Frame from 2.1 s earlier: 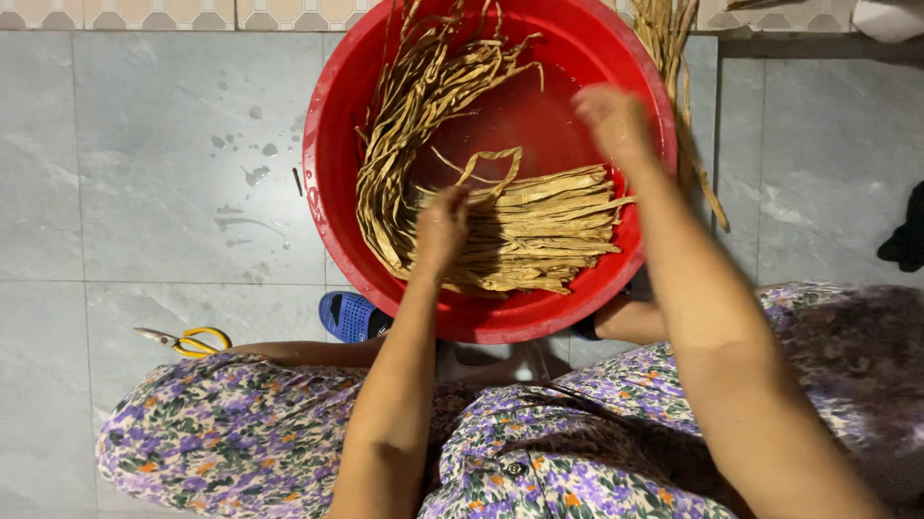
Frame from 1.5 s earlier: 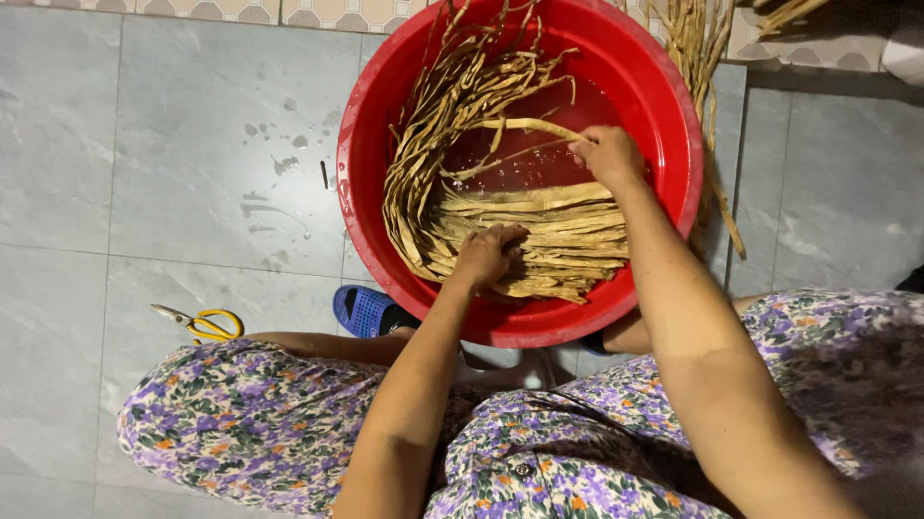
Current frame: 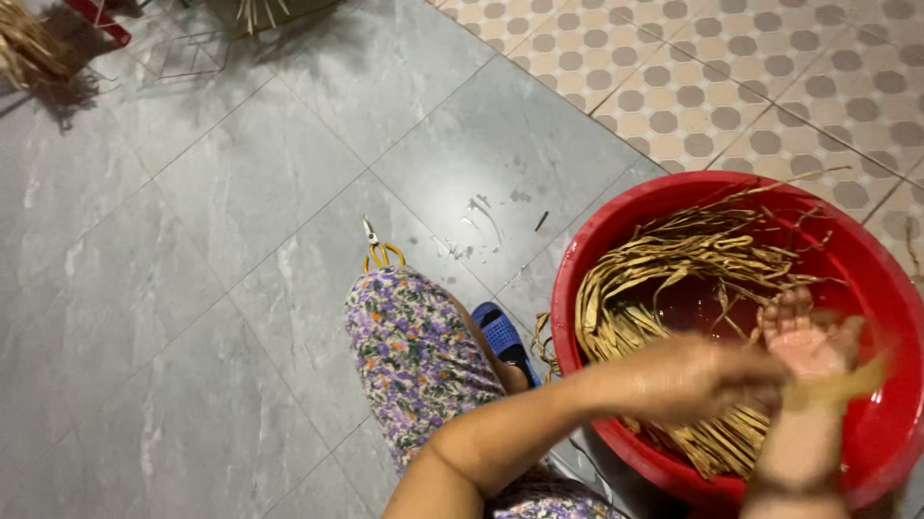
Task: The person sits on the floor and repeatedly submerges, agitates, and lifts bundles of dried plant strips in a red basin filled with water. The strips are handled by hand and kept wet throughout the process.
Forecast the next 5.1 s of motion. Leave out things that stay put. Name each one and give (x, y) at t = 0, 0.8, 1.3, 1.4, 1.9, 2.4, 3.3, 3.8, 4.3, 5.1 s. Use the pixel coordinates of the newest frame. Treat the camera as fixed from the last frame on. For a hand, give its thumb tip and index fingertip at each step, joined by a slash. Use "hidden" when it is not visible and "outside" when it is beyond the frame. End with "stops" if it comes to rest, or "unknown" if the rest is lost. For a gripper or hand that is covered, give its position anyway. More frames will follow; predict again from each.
small bunch of dried plant strips: (840, 386) (827, 354) (766, 295) (754, 340) (713, 299) (697, 321) (682, 275) (634, 170) (613, 238) (676, 266)
left hand: (757, 391)/(778, 382) (756, 368)/(757, 364) (700, 335)/(685, 335) (674, 335)/(660, 345) (606, 289)/(623, 283) (602, 298)/(592, 314) (624, 334)/(624, 337) (570, 246)/(578, 242) (605, 301)/(609, 317) (632, 339)/(631, 357)
right hand: (826, 300)/(775, 301) outside/(903, 306) (754, 290)/(735, 288) (788, 319)/(766, 316) (815, 305)/(759, 267) (751, 302)/(741, 291) (648, 291)/(630, 283) (826, 372)/(792, 361) (606, 317)/(600, 330) (676, 316)/(674, 310)

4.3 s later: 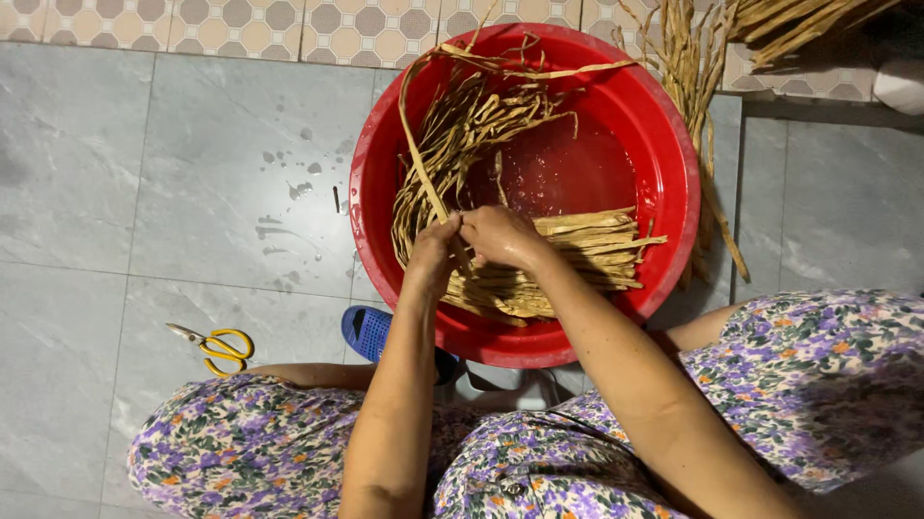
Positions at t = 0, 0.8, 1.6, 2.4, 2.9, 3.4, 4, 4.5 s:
small bunch of dried plant strips: (419, 156) (480, 146) (529, 154) (552, 201) (479, 165) (620, 176) (504, 146) (523, 186)
left hand: (454, 214)/(468, 222) (493, 231)/(503, 246) (532, 274)/(527, 291) (527, 286)/(529, 296) (474, 241)/(471, 224) (497, 254)/(503, 237) (486, 218)/(501, 223) (404, 223)/(420, 235)
right hand: (464, 227)/(469, 239) (517, 180)/(512, 176) (529, 190)/(523, 191) (548, 178)/(533, 181) (460, 214)/(451, 209) (589, 184)/(582, 186) (481, 195)/(473, 195) (631, 155)/(597, 159)

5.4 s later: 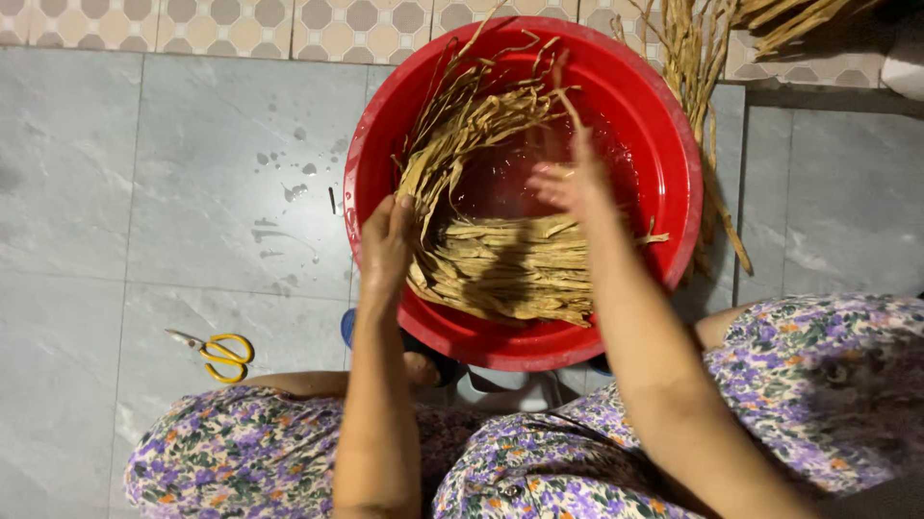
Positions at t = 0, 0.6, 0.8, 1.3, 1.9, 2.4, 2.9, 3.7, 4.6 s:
small bunch of dried plant strips: (448, 151) (585, 139) (578, 143) (497, 211) (620, 182) (698, 164) hidden hidden hidden
small bunch of dried plant strips: hidden hidden hidden hidden hidden hidden hidden (521, 135) (509, 163)
left hand: (410, 200)/(426, 207) (512, 257)/(512, 240) (495, 236)/(501, 231) (451, 185)/(463, 181) (404, 172)/(411, 154) (410, 186)/(417, 174) (424, 194)/(428, 181) (504, 199)/(492, 177) (475, 225)/(480, 215)
right hand: (586, 137)/(570, 152) (576, 179)/(568, 183) (563, 184)/(557, 182) (526, 232)/(538, 240) (821, 45)/(799, 34) (697, 212)/(696, 191) (577, 168)/(574, 156) (522, 148)/(515, 149) (568, 110)/(518, 137)

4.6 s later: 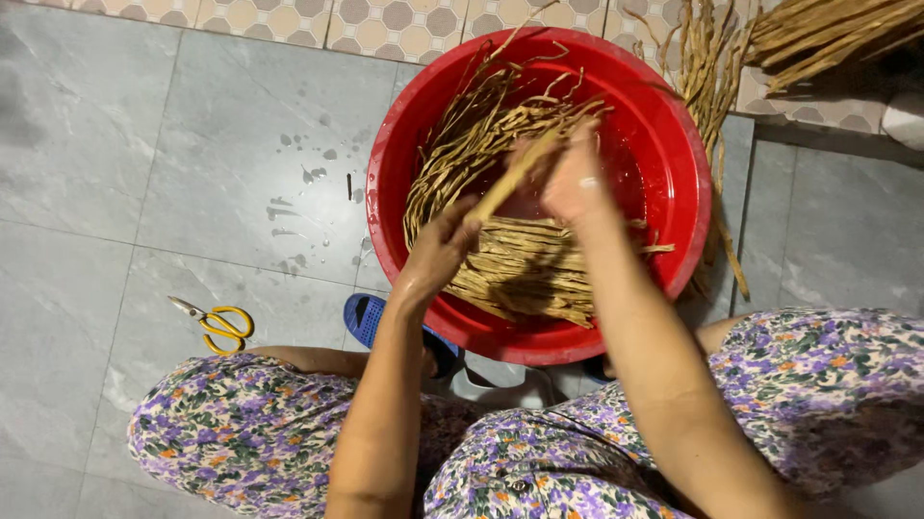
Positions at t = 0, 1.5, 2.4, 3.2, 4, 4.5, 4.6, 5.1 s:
small bunch of dried plant strips: (523, 170) (508, 166) (472, 175) (404, 122) (523, 179) (507, 168) (508, 167) (528, 194)
left hand: (484, 226)/(489, 217) (531, 242)/(537, 248) (460, 225)/(475, 235) (379, 220)/(388, 197) (467, 228)/(477, 228) (488, 225)/(486, 221) (486, 222)/(484, 218) (517, 237)/(512, 246)
right hand: (584, 126)/(533, 147) (511, 215)/(508, 215) (503, 183)/(476, 190) (633, 151)/(587, 167) (639, 158)/(608, 169) (557, 193)/(552, 188) (585, 192)/(581, 193) (503, 210)/(499, 214)

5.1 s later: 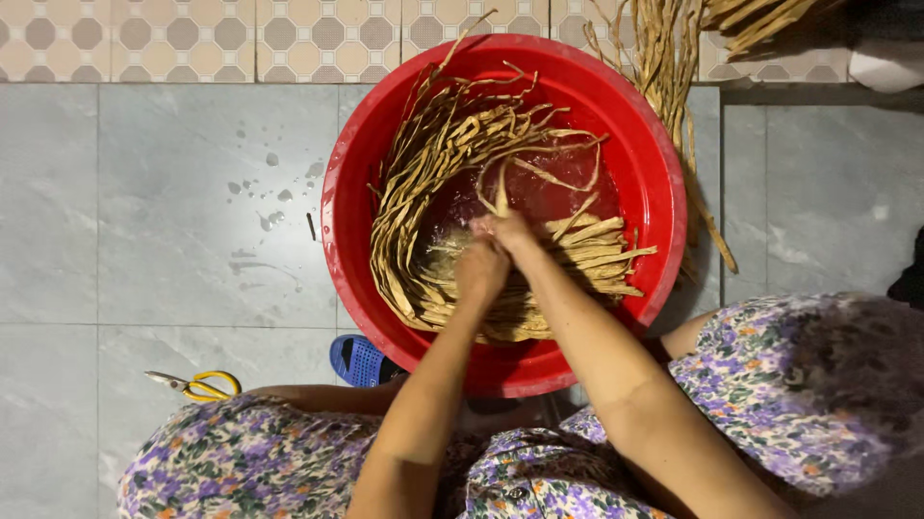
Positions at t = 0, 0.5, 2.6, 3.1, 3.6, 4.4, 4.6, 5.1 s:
small bunch of dried plant strips: (501, 190) (442, 170) (523, 94) hidden hidden hidden hidden hidden
small bunch of dried plant strips: hidden hidden hidden hidden hidden (501, 194) (505, 205) (511, 150)
left hand: (497, 235)/(494, 245) (401, 231)/(419, 242) (445, 183)/(462, 179) (428, 193)/(438, 178) (398, 196)/(405, 182) (398, 212)/(403, 197) (443, 213)/(436, 198) (489, 254)/(478, 222)
right hand: (478, 211)/(474, 214) (597, 142)/(568, 149) (543, 80)/(530, 113) outside (693, 112)/(696, 112) (511, 192)/(514, 190) (520, 204)/(521, 204) (557, 143)/(552, 146)

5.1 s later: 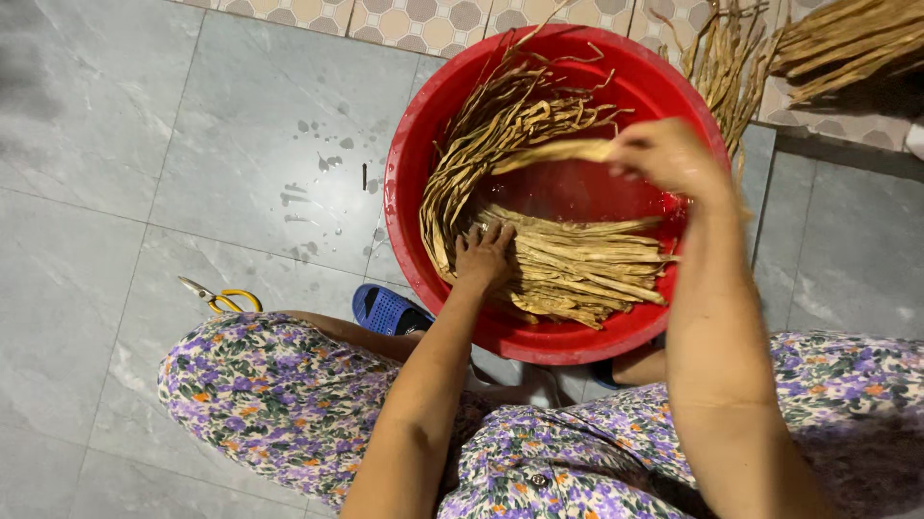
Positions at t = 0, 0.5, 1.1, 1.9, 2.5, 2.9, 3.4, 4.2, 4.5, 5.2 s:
small bunch of dried plant strips: (563, 151) (724, 9) (546, 123) (543, 126) (616, 190) (547, 150) (549, 116) (519, 144) (559, 199) (483, 148)
left hand: (514, 254)/(511, 221) (517, 247)/(507, 215) (544, 201)/(553, 214) (517, 201)/(529, 216) (551, 246)/(549, 260) (511, 202)/(522, 210) (520, 199)/(532, 216) (505, 217)/(510, 224) (505, 246)/(505, 277) (480, 229)/(486, 247)
right hand: (609, 153)/(603, 155) (888, 53)/(870, 53) (533, 165)/(529, 155) (542, 135)/(523, 150) (723, 100)/(692, 99) (577, 129)/(545, 142) (523, 155)/(511, 156) (505, 191)/(491, 172) (585, 147)/(570, 148) (479, 186)/(468, 177)

